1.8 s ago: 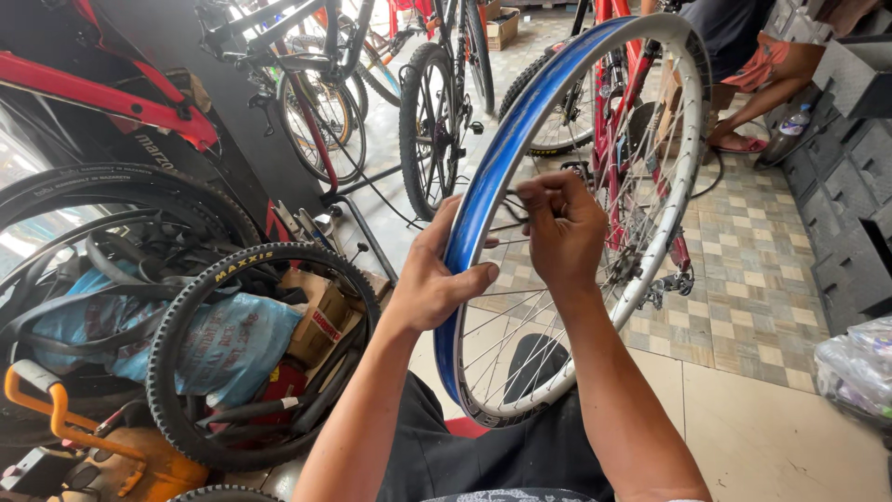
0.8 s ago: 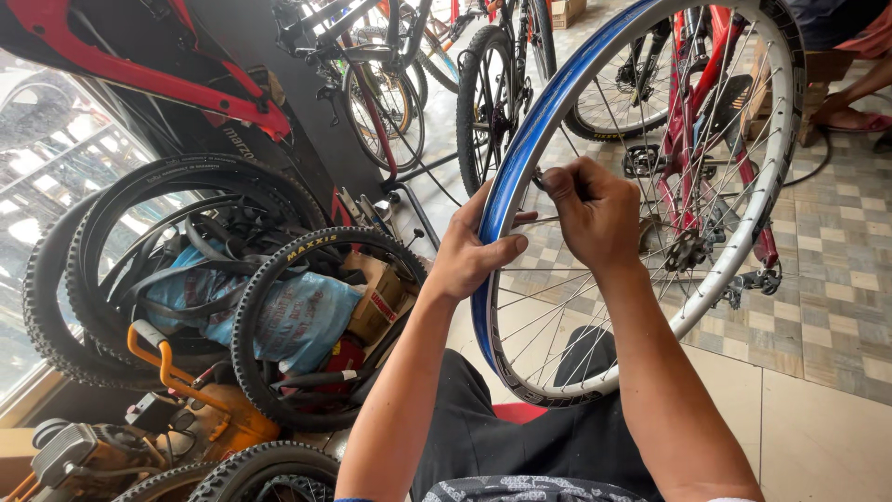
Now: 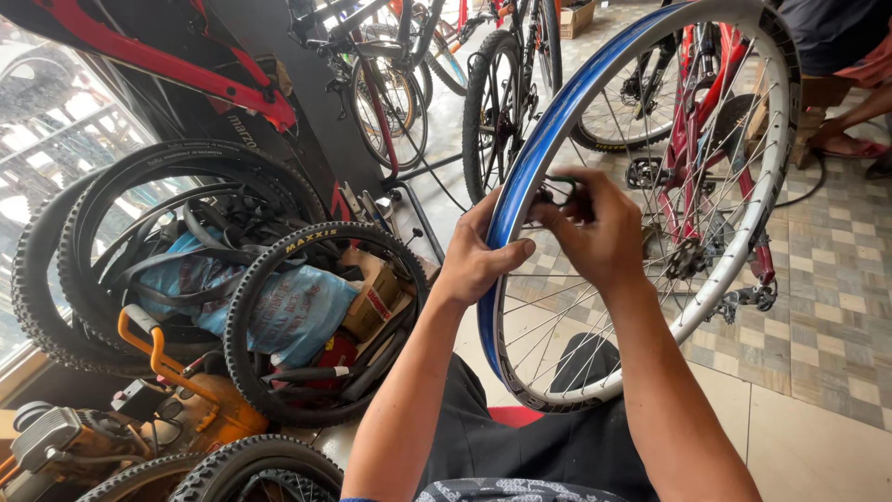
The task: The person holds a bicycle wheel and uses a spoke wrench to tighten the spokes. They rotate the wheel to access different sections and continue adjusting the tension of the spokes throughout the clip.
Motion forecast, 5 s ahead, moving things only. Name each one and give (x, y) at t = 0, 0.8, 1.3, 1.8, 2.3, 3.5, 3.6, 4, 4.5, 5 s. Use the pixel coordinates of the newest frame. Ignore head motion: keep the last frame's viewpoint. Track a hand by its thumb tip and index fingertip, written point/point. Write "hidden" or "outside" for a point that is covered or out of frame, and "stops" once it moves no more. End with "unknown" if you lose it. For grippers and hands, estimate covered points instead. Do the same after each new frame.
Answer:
silver bicycle wheel with blue rim tape: (640, 204) (635, 208) (639, 213) (638, 217) (649, 212) (657, 217) (650, 219) (633, 217) (649, 211) (624, 218)
small black spoke wrench: (559, 191) (555, 192) (559, 197) (571, 201) (573, 195) (606, 187) (602, 183) (570, 181) (544, 216) (553, 214)
left hand: (529, 249)/(528, 190) (531, 256)/(533, 193) (535, 257)/(537, 197) (538, 256)/(534, 195) (545, 260)/(538, 196) (560, 333)/(539, 258) (554, 340)/(549, 271) (509, 277)/(518, 198) (519, 283)/(520, 202) (536, 251)/(531, 206)
right hand: (543, 202)/(564, 190) (558, 195)/(574, 172) (552, 209)/(572, 180) (559, 205)/(574, 191) (581, 172)/(586, 177) (612, 187)/(606, 190) (611, 181)/(609, 181) (576, 191)/(571, 178) (549, 212)/(547, 210) (559, 221)/(565, 200)

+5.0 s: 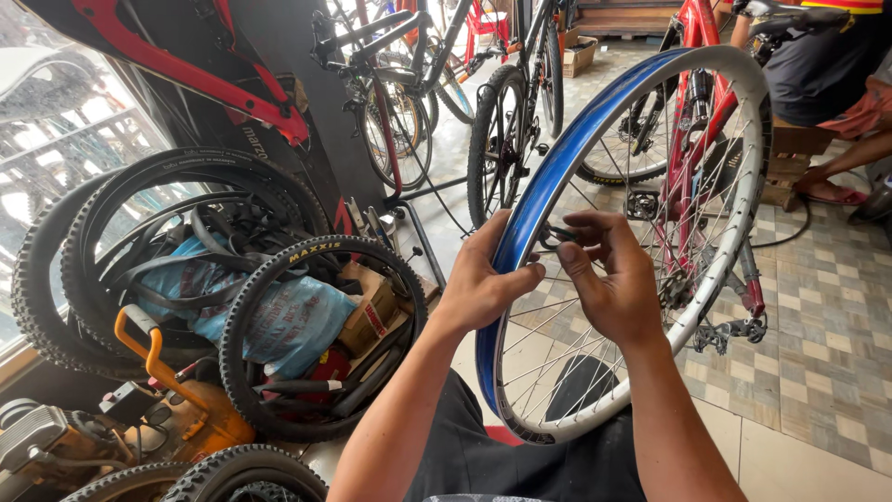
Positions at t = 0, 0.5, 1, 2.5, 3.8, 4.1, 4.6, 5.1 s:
silver bicycle wheel with blue rim tape: (624, 244) (633, 241) (633, 248) (644, 243) (650, 244) (659, 244) (641, 239) (647, 242)
small black spoke wrench: (557, 237) (562, 237) (570, 238) (562, 244) (582, 246) (588, 253) (578, 237) (580, 241)
left hand: (541, 271)/(537, 229) (548, 273)/(549, 229) (551, 273)/(551, 226) (539, 279)/(540, 221) (565, 296)/(559, 222) (567, 293)/(559, 227) (561, 278)/(555, 208) (569, 277)/(565, 223)
right hand: (564, 244)/(569, 225) (585, 223)/(585, 215) (559, 246)/(584, 220) (548, 241)/(571, 229) (582, 247)/(600, 228) (604, 216)/(605, 222) (569, 238)/(586, 222) (594, 214)/(594, 210)

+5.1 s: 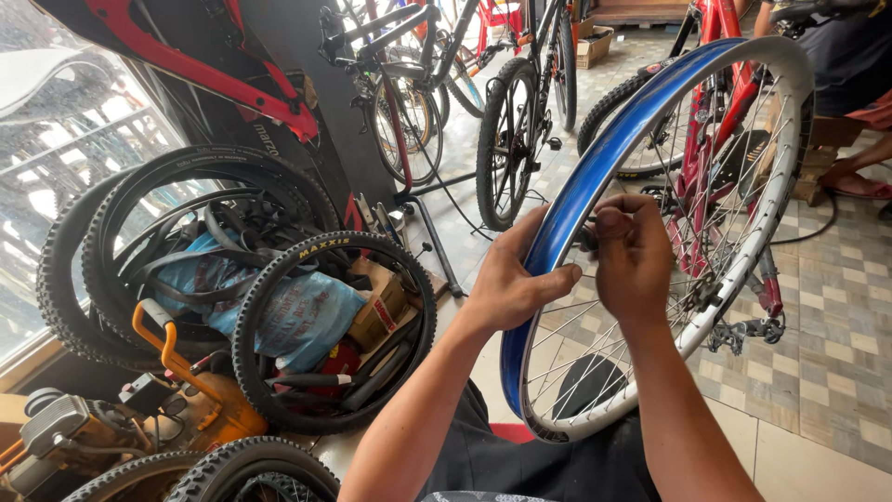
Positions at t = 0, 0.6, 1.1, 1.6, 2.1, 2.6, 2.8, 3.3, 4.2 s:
silver bicycle wheel with blue rim tape: (656, 238) (651, 237) (668, 232) (648, 238) (647, 238) (645, 243) (637, 245) (644, 243) (636, 245)
right hand: (603, 210)/(603, 205) (581, 244)/(590, 212) (612, 213)/(607, 207) (582, 250)/(600, 227) (598, 237)/(602, 225) (595, 224)/(609, 215) (584, 235)/(601, 218) (606, 211)/(619, 209) (584, 238)/(587, 222)

